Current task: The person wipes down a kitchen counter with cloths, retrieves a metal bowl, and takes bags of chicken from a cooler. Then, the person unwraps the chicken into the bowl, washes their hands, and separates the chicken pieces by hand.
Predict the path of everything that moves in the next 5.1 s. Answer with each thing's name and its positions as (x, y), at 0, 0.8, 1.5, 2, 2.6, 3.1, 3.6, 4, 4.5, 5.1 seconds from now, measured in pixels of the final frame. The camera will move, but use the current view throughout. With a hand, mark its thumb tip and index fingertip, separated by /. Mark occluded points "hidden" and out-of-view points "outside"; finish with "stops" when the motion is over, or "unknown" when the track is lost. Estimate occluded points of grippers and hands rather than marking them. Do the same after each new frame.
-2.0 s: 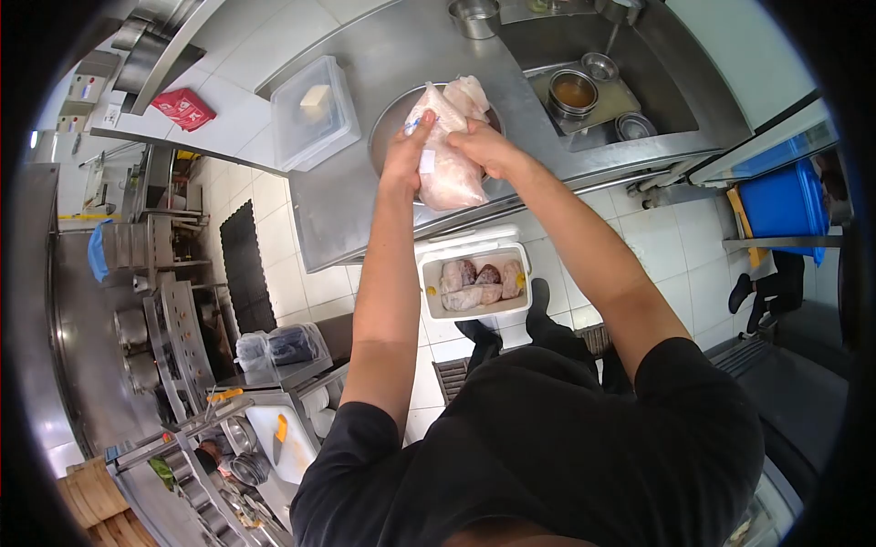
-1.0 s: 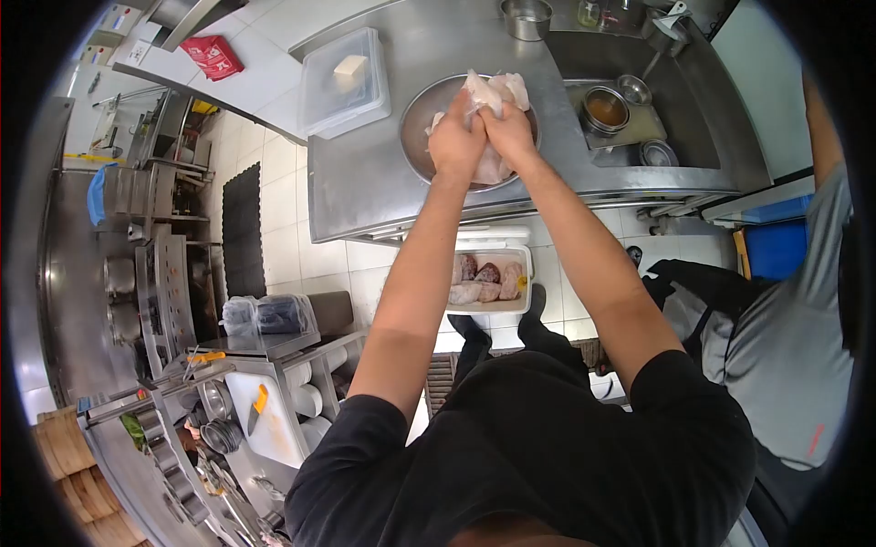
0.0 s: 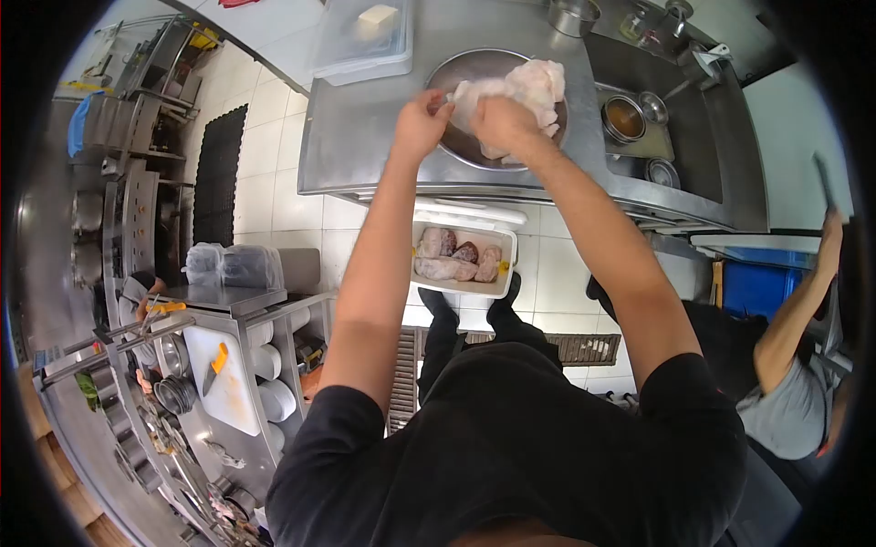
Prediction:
clear plastic chicken bag: (476, 104) (496, 98) (455, 51) (395, 222) (258, 261) stops
white cooler with hinged lid: (463, 254) (463, 254) (463, 254) (463, 254) (463, 254) (454, 254) (451, 253) (452, 255) (448, 257) (437, 256)
whitish bag of meat: (435, 268) (435, 268) (435, 268) (435, 268) (435, 268) (435, 268) (428, 268) (468, 266) (471, 243) (433, 247)
left hand: (451, 105)/(440, 92) (367, 334)/(366, 334) (349, 287)/(342, 282) (377, 242)/(368, 213) (268, 252)/(255, 255) (406, 267)/(395, 274) (406, 275)/(400, 276) stops
right hand: (480, 112)/(484, 110) (496, 56)/(513, 63) outside (348, 224)/(355, 222) (453, 265)/(462, 256) (451, 259)/(454, 252) (436, 278)/(432, 257) (468, 265)/(472, 265) (482, 248)/(485, 240) (455, 255)/(450, 247)

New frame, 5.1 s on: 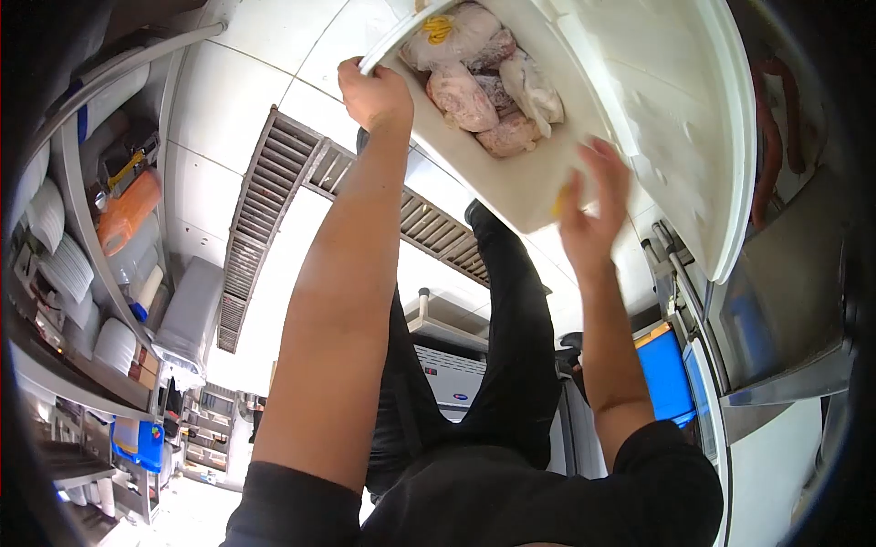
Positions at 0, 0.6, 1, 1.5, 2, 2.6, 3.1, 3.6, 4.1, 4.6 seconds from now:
white cooler with hinged lid: (504, 103) (549, 130) (531, 97) outside outside hidden hidden hidden hidden hidden
left hand: (378, 69)/(358, 64) (309, 99)/(340, 88) (473, 107)/(462, 125) (506, 84)/(475, 58) (417, 374)/(352, 328) unknown
right hand: (572, 173)/(581, 149) (602, 280)/(632, 265) (567, 198)/(566, 195) (588, 213)/(597, 201) (577, 364)/(574, 364) (788, 470)/(790, 453) (831, 364)/(832, 360) (840, 301)/(842, 303) unknown

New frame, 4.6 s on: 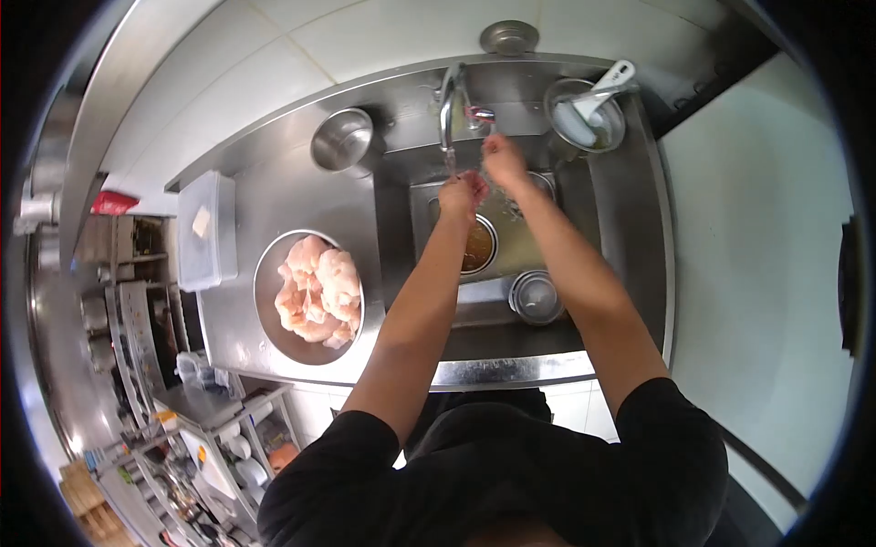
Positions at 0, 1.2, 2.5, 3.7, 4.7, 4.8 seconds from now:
clump of raw chicken pieces: (319, 290) (300, 296) (267, 317) (279, 315) stops
left hand: (465, 167)/(478, 172) (311, 296)/(291, 261) (278, 319)/(283, 280) (279, 309)/(280, 284) (272, 291)/(285, 282) (277, 298)/(291, 291)
right hand: (482, 142)/(485, 144) (313, 297)/(325, 252) (271, 309)/(281, 284) (290, 293)/(298, 274) (288, 315)/(301, 299) (291, 315)/(301, 296)

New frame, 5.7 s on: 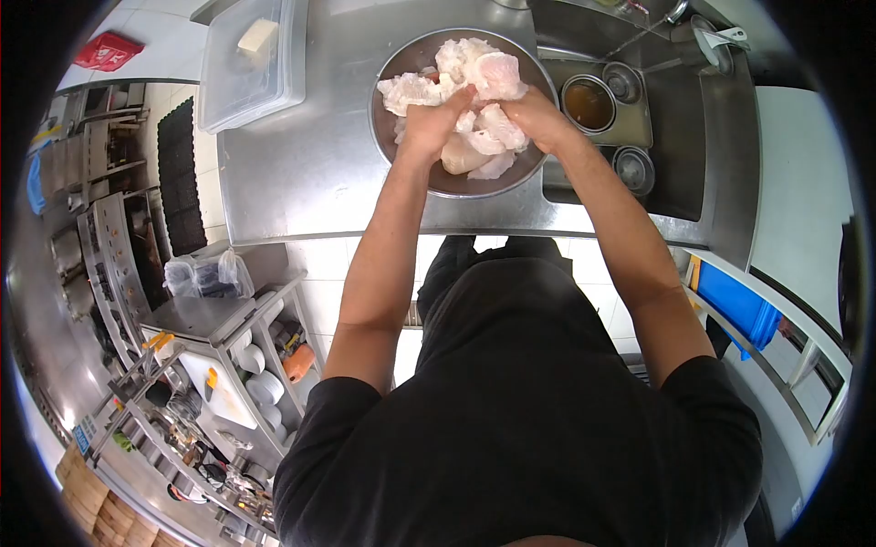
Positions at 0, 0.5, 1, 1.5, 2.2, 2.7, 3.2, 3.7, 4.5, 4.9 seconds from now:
left hand: (471, 90)/(459, 78) (469, 92)/(455, 77) (443, 89)/(445, 88) (472, 106)/(472, 92) (453, 92)/(456, 88) (475, 92)/(461, 85) (478, 89)/(495, 80) (496, 102)/(493, 85) (455, 81)/(464, 83) (464, 83)/(476, 81)
right hand: (482, 105)/(477, 94) (481, 97)/(477, 93) (490, 112)/(480, 100) (485, 114)/(504, 86) (488, 101)/(496, 95) (499, 110)/(498, 85) (500, 102)/(494, 70) (501, 99)/(499, 78) (497, 104)/(491, 73) (506, 85)/(491, 68)

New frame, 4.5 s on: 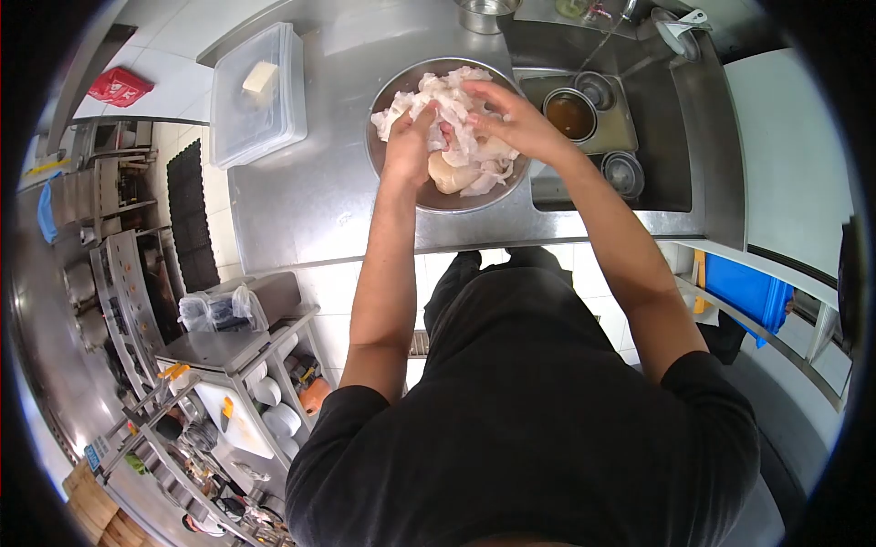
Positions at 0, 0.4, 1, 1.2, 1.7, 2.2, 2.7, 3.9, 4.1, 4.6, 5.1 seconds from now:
clump of raw chicken pieces: (453, 116) (461, 116) (467, 115) (469, 108) (465, 106) (472, 109) (457, 114) (442, 124) (450, 129) (467, 116) (463, 120)
left hand: (434, 105)/(443, 107) (441, 105)/(452, 103) (449, 119)/(447, 122) (455, 117)/(439, 110) (458, 109)/(464, 104) (455, 103)/(469, 101) (439, 109)/(447, 109) (448, 141)/(423, 123) (422, 139)/(407, 122) (477, 123)/(453, 96) (465, 130)/(455, 120)
right hand: (472, 120)/(464, 94) (478, 102)/(464, 90) (486, 106)/(480, 88) (478, 104)/(477, 87) (478, 105)/(471, 89) (477, 109)/(468, 96) (483, 115)/(476, 106) (469, 104)/(464, 93) (484, 118)/(472, 95) (489, 123)/(472, 97) (500, 119)/(485, 96)

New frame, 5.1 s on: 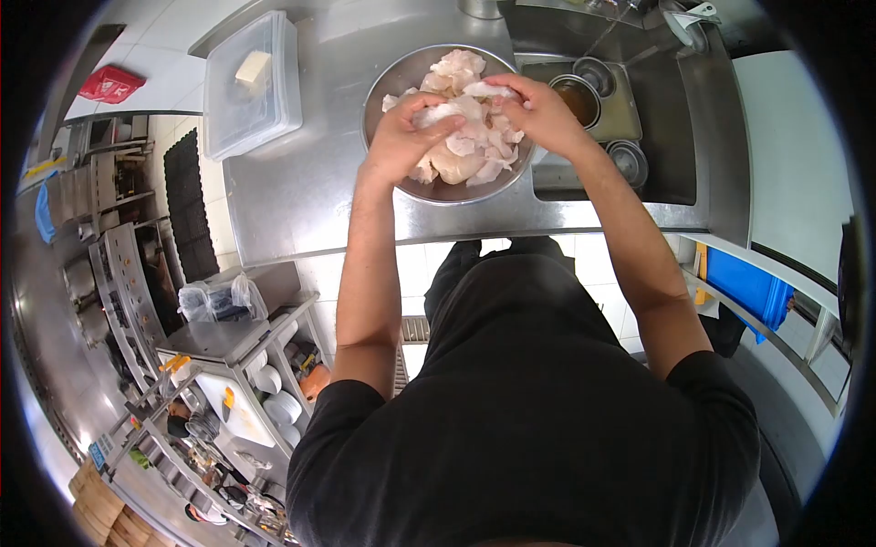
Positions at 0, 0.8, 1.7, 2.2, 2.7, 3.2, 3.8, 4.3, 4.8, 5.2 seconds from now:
clump of raw chicken pieces: (463, 109) (442, 96) (449, 105) (451, 113) (458, 113) (463, 113) (466, 96) (453, 98) (456, 88) (461, 99)
left hand: (464, 121)/(454, 110) (435, 92)/(438, 88) (444, 103)/(451, 103) (420, 91)/(438, 112) (445, 92)/(447, 87) (458, 111)/(451, 84) (474, 101)/(442, 67) (440, 100)/(436, 77) (452, 96)/(442, 72) (466, 102)/(458, 94)
right hand: (502, 109)/(486, 85) (468, 90)/(464, 77) (471, 86)/(458, 83) (477, 93)/(471, 116) (475, 108)/(474, 99) (477, 121)/(455, 97) (481, 96)/(470, 72) (490, 93)/(484, 79) (452, 94)/(444, 57) (463, 92)/(450, 74)

